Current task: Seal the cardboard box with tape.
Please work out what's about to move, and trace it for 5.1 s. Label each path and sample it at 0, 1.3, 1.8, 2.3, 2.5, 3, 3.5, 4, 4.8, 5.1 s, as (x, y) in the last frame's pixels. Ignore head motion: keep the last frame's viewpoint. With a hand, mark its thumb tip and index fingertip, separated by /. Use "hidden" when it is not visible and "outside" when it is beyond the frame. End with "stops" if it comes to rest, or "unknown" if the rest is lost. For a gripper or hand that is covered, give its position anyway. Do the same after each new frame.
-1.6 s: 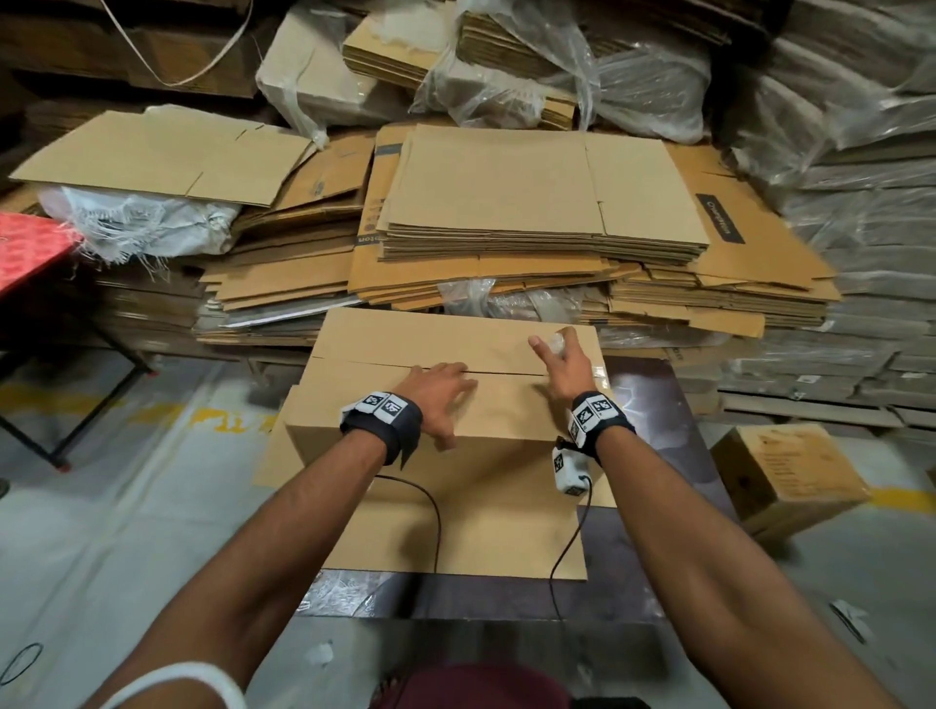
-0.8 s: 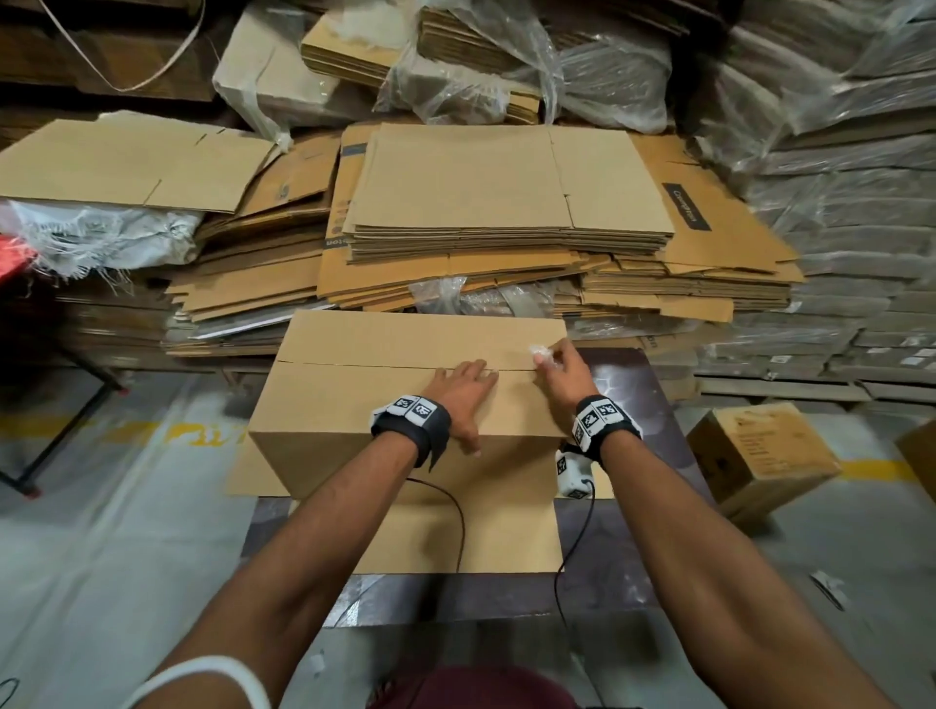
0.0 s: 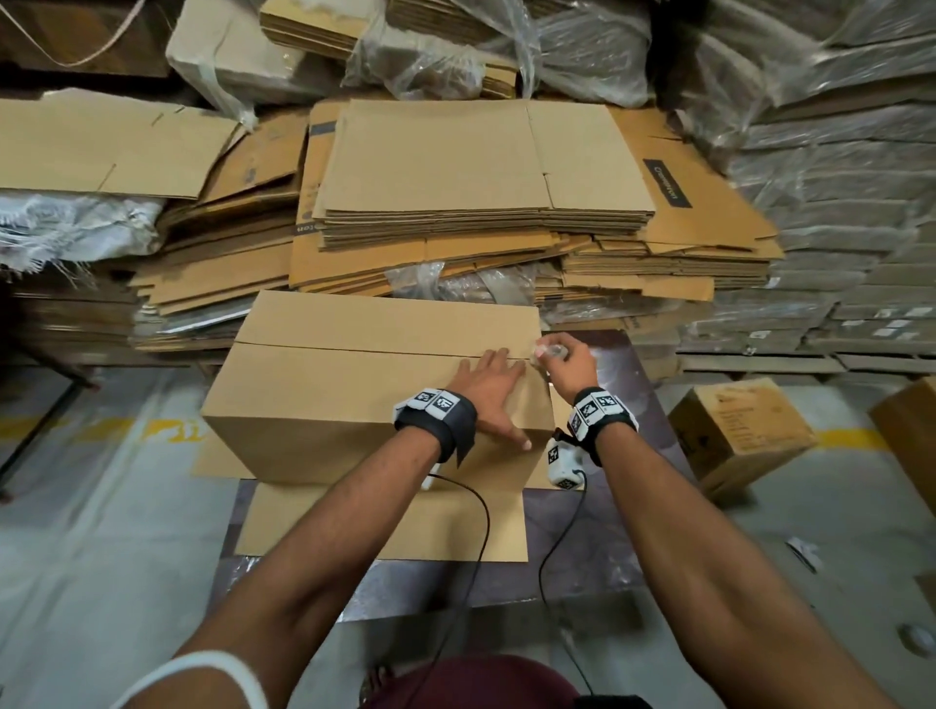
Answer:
plain brown cardboard box: (380, 392) (365, 388) (378, 383) (371, 383) (380, 387) (406, 407) (454, 430) (422, 452) (453, 422) (449, 423)
strip of clear tape: (550, 352) (530, 392) (553, 467) (692, 527) hidden hidden hidden hidden hidden hidden
left hand: (526, 445)/(518, 360) (519, 438)/(492, 363) (534, 458)/(513, 380) (535, 456)/(512, 380) (537, 459)/(518, 388) (527, 461)/(523, 398) (513, 510)/(537, 441) (456, 505)/(442, 433) (471, 489)/(456, 436) (471, 486)/(461, 439)
right hand: (537, 354)/(540, 342) (527, 396)/(526, 386) (563, 480)/(568, 468) (693, 555)/(702, 533) (710, 560)/(708, 537) (715, 566)/(716, 548) (600, 473)/(605, 449) (486, 484)/(497, 447) (594, 434)/(594, 397) (512, 446)/(572, 424)

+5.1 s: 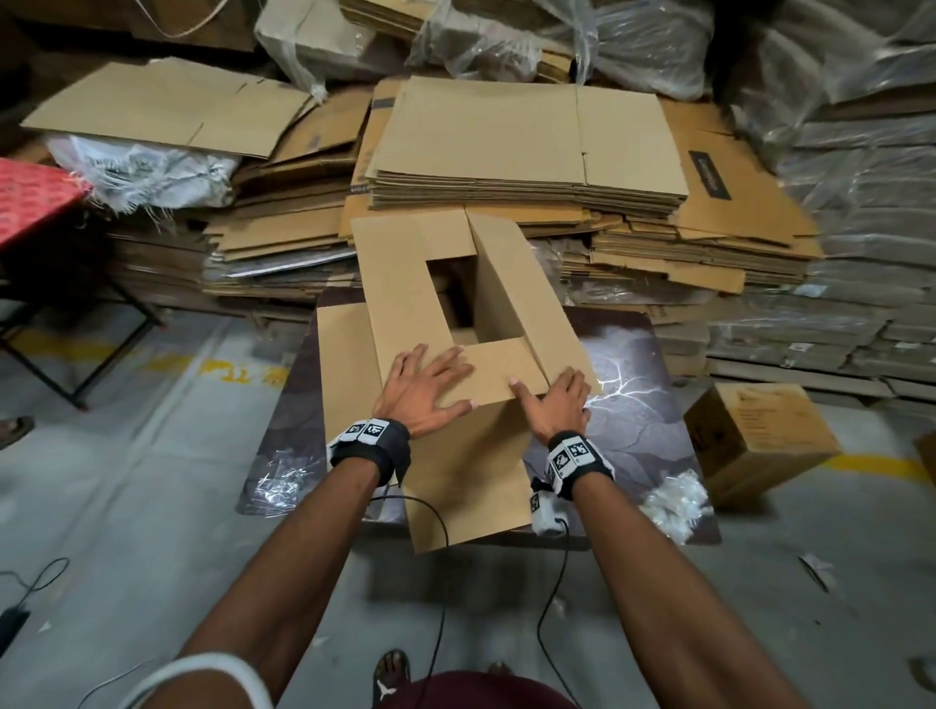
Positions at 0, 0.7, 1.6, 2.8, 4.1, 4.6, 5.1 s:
plain brown cardboard box: (461, 351) (438, 354) (410, 348) (438, 347) (496, 335) (473, 337) (473, 333)
left hand: (473, 401)/(470, 366) (332, 372)/(336, 329) (476, 435)/(440, 385) (485, 402)/(454, 385) (419, 344)/(408, 318) (368, 379)/(324, 361) (372, 370)/(328, 337)
right hand: (515, 378)/(573, 371) (520, 383)/(548, 356) (482, 379)/(473, 364) (542, 392)/(582, 382) (473, 382)/(465, 354) (479, 397)/(465, 356) (422, 444)/(459, 350)

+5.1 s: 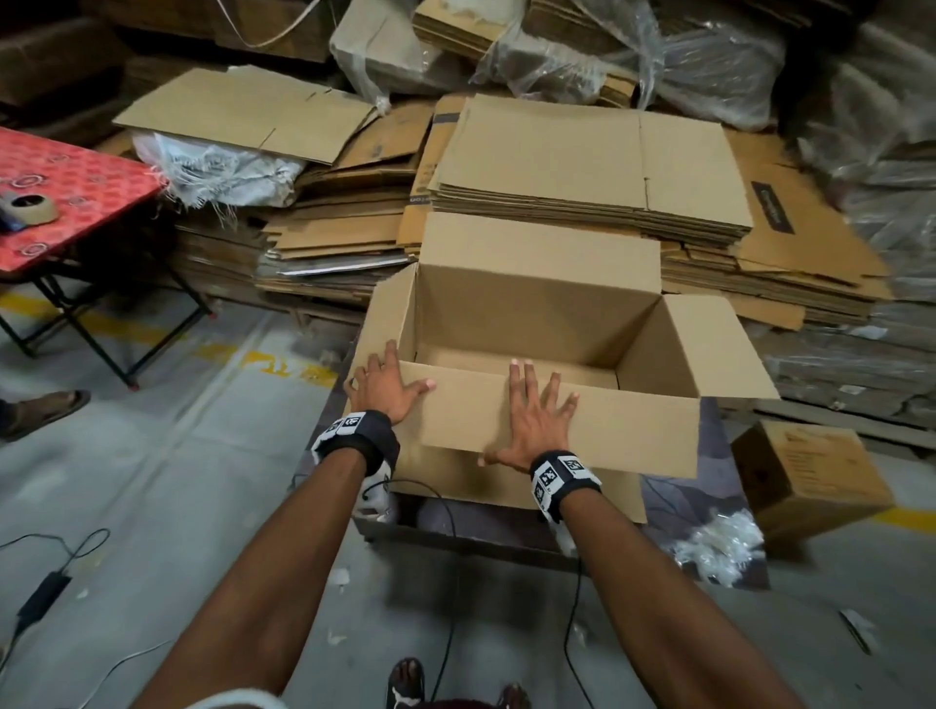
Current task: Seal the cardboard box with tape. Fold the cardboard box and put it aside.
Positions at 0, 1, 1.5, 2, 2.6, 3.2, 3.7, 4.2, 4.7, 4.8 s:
plain brown cardboard box: (534, 351) (550, 343) (564, 325) (552, 339) (462, 349) (451, 365) (453, 355) (520, 287) (606, 240) (625, 234)
left hand: (431, 379)/(390, 343) (451, 375)/(408, 362) (456, 321)/(409, 299) (454, 283)/(446, 242) (478, 403)/(477, 369) (434, 478)/(430, 459) (443, 415)/(448, 407) (382, 358)/(403, 225) (429, 283)/(461, 156) (449, 221)/(476, 151)
right hand: (475, 457)/(518, 367) (621, 401)/(709, 414) (651, 361)/(698, 344) (651, 324)/(690, 305) (537, 388)/(549, 367) (506, 498)/(512, 461) (518, 439)/(506, 419) (586, 285)/(578, 254) (711, 207)/(704, 187) (727, 193)/(723, 170)

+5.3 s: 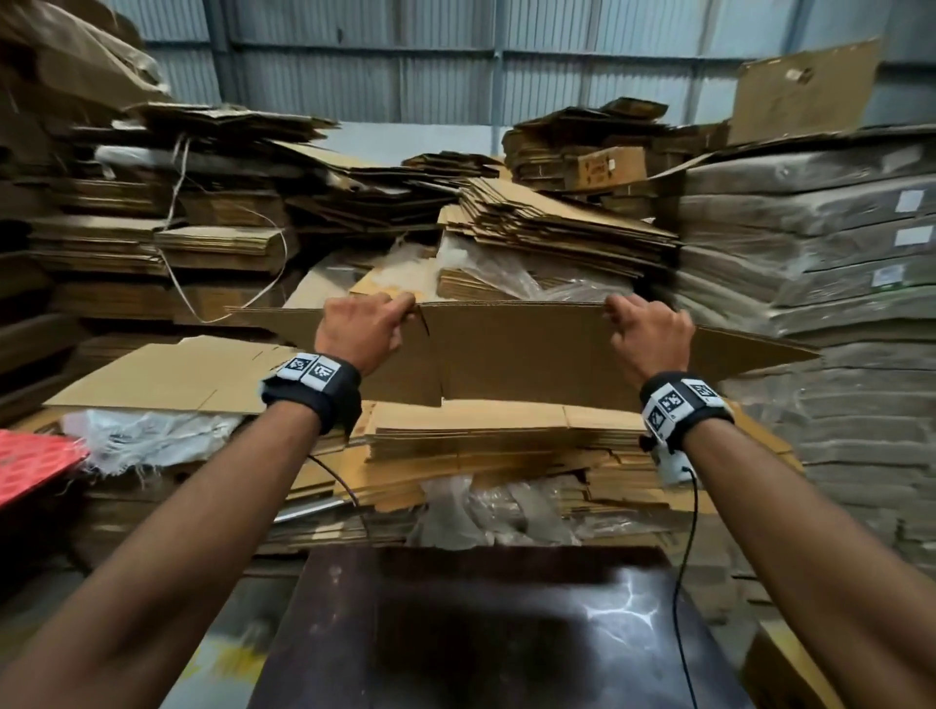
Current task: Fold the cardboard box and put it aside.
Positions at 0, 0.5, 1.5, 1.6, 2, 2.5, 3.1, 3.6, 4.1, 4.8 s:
plain brown cardboard box: (512, 351) (495, 289) (516, 350) (517, 354) (516, 360) (506, 406) stops
left hand: (404, 315)/(401, 307) (410, 294)/(415, 285) (445, 416)/(456, 408) (448, 423)/(456, 413) (445, 431)/(457, 423) (492, 466)/(496, 449) outside outside unknown
right hand: (622, 324)/(611, 309) (588, 298)/(579, 281) (574, 419)/(557, 405) (571, 423)/(558, 411) (574, 429)/(562, 424) (574, 461)/(567, 449) outside unknown

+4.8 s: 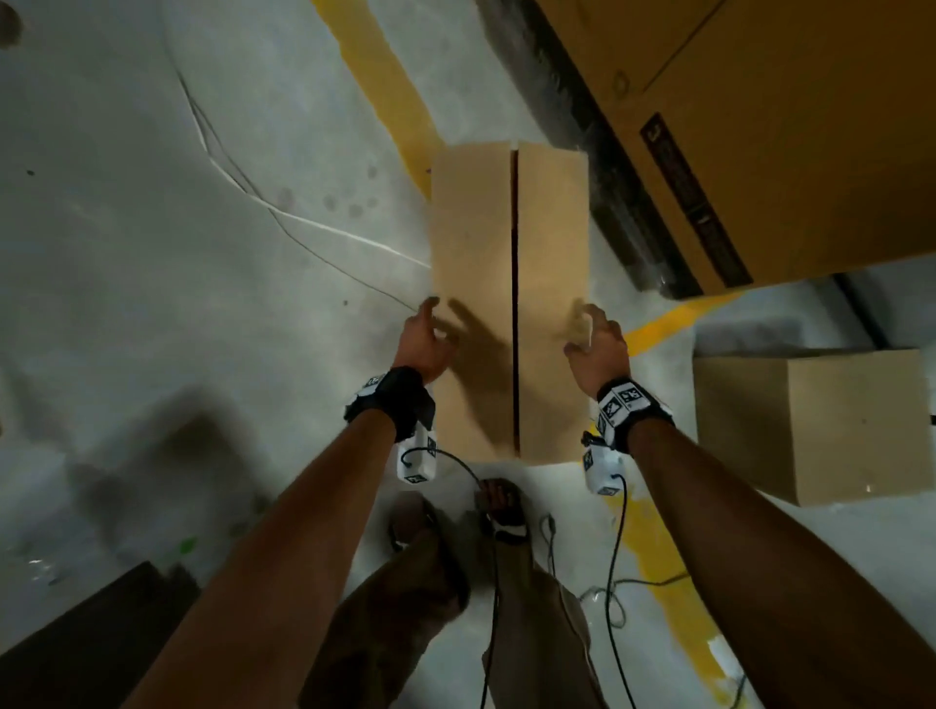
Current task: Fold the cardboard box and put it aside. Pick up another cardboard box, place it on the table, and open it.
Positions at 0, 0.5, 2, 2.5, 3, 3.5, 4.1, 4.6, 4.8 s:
plain brown cardboard box: (510, 304) (488, 287) hidden hidden hidden hidden hidden hidden hidden
left hand: (454, 341)/(439, 304) (445, 324)/(407, 260) unknown
right hand: (566, 347)/(581, 311) (549, 327)/(573, 269) unknown

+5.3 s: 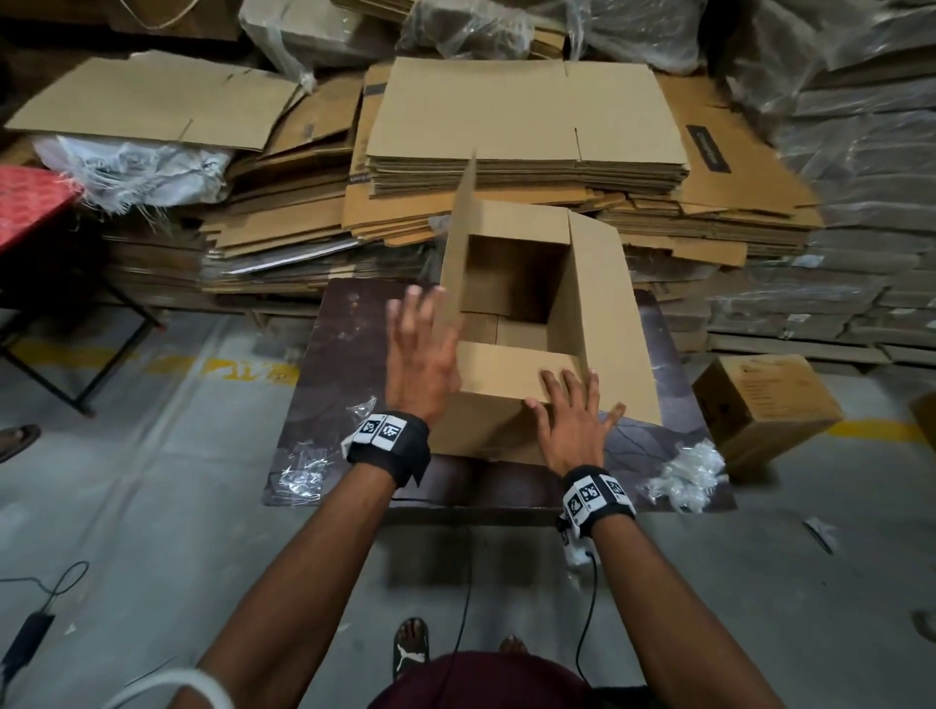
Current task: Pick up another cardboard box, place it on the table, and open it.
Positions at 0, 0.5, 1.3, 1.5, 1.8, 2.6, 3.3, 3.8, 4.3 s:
plain brown cardboard box: (524, 325) (503, 328) (471, 330) (483, 339) (497, 341) (508, 323) (503, 306) (472, 308) (478, 294)
left hand: (435, 355)/(457, 309) (460, 383)/(428, 353) (448, 400)/(371, 369) (445, 404)/(382, 362) (432, 389)/(389, 343) (379, 363)/(372, 331) (440, 338)/(438, 326) (380, 331)/(349, 315) (387, 334)/(381, 310)
right hand: (534, 398)/(546, 372) (528, 399)/(544, 375) (523, 416)/(507, 380) (511, 428)/(520, 389) (521, 416)/(517, 386) (472, 371)/(479, 361) (483, 355)/(490, 351) (476, 354)/(481, 351) (460, 338)/(469, 336)

